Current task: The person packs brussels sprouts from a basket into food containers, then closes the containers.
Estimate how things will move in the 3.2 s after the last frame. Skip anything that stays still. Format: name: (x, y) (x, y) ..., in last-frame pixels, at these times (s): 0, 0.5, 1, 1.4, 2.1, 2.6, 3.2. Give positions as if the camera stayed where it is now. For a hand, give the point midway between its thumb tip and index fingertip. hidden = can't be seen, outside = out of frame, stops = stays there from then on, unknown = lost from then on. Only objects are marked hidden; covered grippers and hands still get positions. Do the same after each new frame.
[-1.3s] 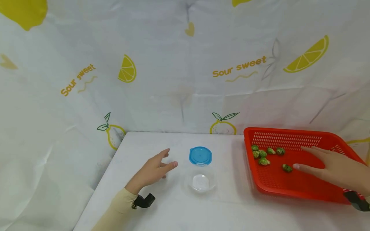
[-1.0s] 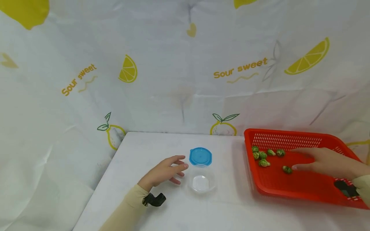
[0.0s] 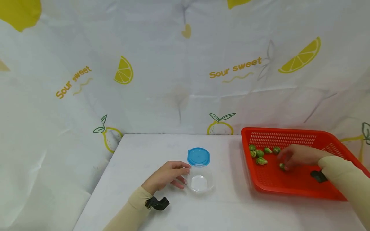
green brussels sprout: (283, 166) (283, 166) (280, 161) (275, 158) (221, 159) (199, 176) (195, 180)
right hand: (287, 165) (288, 166) (285, 162) (280, 159) (226, 160) (202, 177) (198, 183)

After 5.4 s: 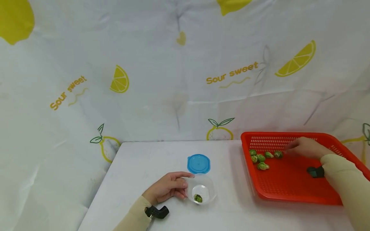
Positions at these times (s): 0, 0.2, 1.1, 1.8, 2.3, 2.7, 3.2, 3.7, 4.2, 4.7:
green brussels sprout: (279, 155) (279, 155) (277, 155) (280, 156) (274, 156) (240, 159) (203, 172) (197, 181) (197, 183) (195, 186)

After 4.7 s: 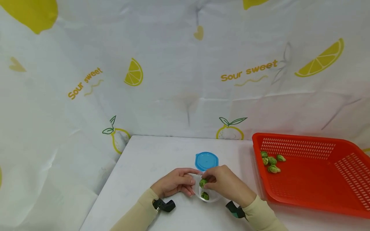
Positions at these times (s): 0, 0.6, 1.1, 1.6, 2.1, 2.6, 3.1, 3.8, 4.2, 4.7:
right hand: (207, 186) (205, 188) (206, 188) (221, 181) (276, 160) (288, 157) (287, 158) (285, 159) stops

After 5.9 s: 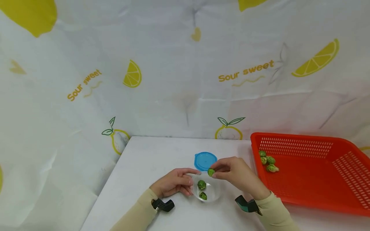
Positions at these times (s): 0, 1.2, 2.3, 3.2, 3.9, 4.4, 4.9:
green brussels sprout: (212, 173) (209, 187) (210, 189) (213, 191) stops
right hand: (216, 174) (213, 191) (213, 191) (276, 155) (277, 159) stops

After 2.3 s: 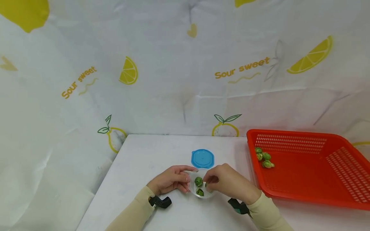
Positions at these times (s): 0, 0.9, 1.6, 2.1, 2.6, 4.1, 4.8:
green brussels sprout: (267, 156) (267, 156) (265, 156) (265, 156) (266, 155) (234, 159) (208, 176)
right hand: (210, 187) (272, 151) (272, 156) (271, 156) (273, 156) (239, 161) (213, 178)

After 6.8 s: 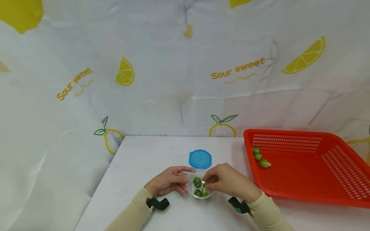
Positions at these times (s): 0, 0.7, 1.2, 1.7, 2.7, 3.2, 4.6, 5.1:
green brussels sprout: (264, 164) (264, 164) (264, 164) (264, 163) (265, 160) (269, 156) (197, 173) (194, 180)
right hand: (209, 188) (246, 162) (272, 159) (271, 163) (272, 161) (273, 159) (203, 173) (198, 181)

